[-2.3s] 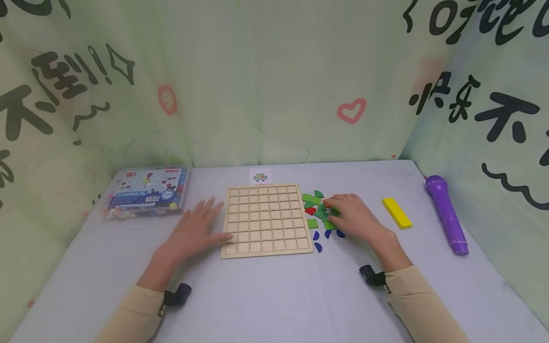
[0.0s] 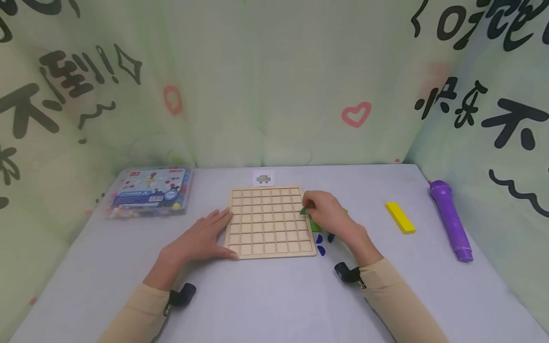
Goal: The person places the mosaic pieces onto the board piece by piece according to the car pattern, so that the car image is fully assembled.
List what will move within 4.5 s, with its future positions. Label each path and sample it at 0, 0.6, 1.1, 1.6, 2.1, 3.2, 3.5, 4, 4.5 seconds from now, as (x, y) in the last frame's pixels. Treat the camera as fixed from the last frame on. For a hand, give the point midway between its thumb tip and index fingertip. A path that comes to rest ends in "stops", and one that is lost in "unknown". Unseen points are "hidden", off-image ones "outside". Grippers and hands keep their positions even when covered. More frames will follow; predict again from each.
dark green quarter-circle piece: (304, 211) (270, 205) (258, 207) stops
light green square piece: (310, 200) (310, 200) (310, 200) (310, 200) hidden (309, 198) (301, 195) (272, 204) (267, 206)
right hand: (311, 209) (278, 201) (266, 203) (266, 209) (283, 201) (317, 195) (308, 193) (280, 200) (276, 202)

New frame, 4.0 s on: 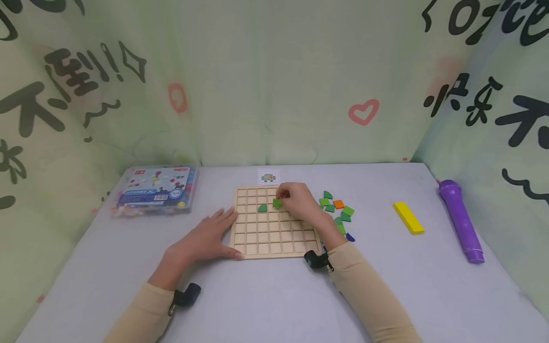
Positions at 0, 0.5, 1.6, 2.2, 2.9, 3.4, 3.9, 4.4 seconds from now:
dark green quarter-circle piece: (318, 207) (318, 207) hidden (317, 210) (316, 211) (304, 205) (289, 206) (282, 206)
right hand: (286, 199) (281, 201) (310, 198) (325, 207) (325, 208) (307, 198) (295, 202) (289, 201)

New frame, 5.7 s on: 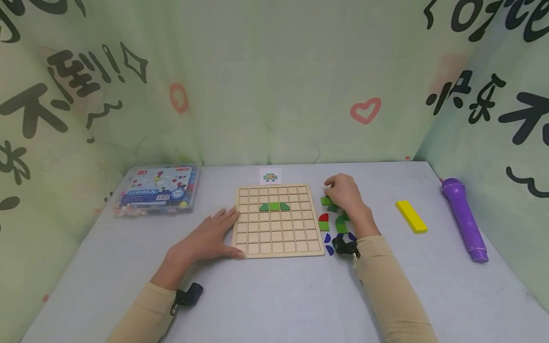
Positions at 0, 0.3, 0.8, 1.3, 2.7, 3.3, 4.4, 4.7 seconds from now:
dark green quarter-circle piece: hidden (328, 193) (311, 190) (283, 197) (253, 217) stops
right hand: (332, 187) (336, 192) (318, 186) (289, 192) (261, 216) (268, 211) (326, 197) (327, 200)

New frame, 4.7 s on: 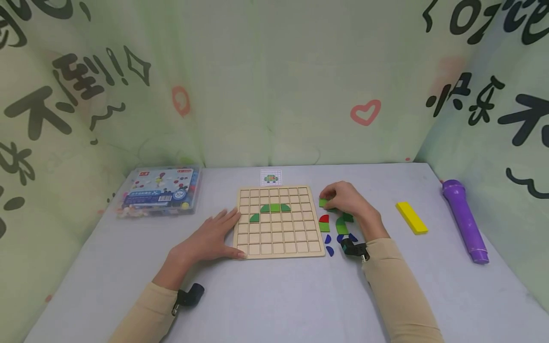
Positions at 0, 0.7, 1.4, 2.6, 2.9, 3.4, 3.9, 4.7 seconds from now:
light green square piece: (323, 203) (313, 199) (278, 213) (265, 217) stops
right hand: (327, 201) (318, 198) (284, 209) (275, 219) (288, 211) (330, 199) (345, 200) (337, 200)

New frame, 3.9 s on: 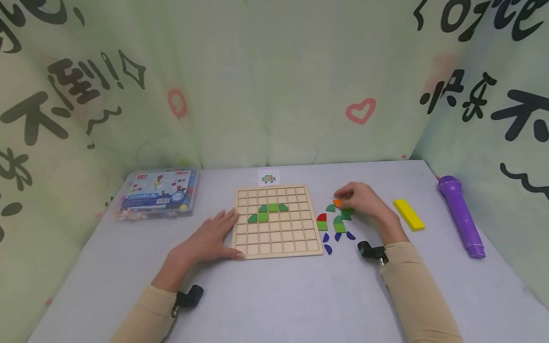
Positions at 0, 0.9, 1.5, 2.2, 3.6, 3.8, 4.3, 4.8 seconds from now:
orange square piece: (338, 203) (330, 200) (298, 205) (275, 216) stops
right hand: (342, 198) (335, 198) (303, 206) (282, 215) (301, 207) (312, 204) (333, 203) (328, 214)

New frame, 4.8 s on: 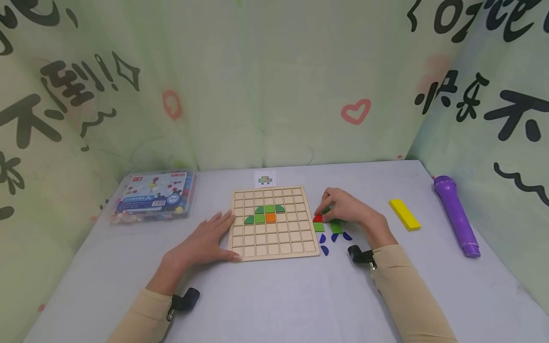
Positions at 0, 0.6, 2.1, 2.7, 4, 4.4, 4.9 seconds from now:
red quarter-circle piece: (318, 218) (317, 220) (283, 215) stops
right hand: (324, 215) (322, 218) (289, 211) (286, 214) (317, 209) (331, 213) (328, 211)

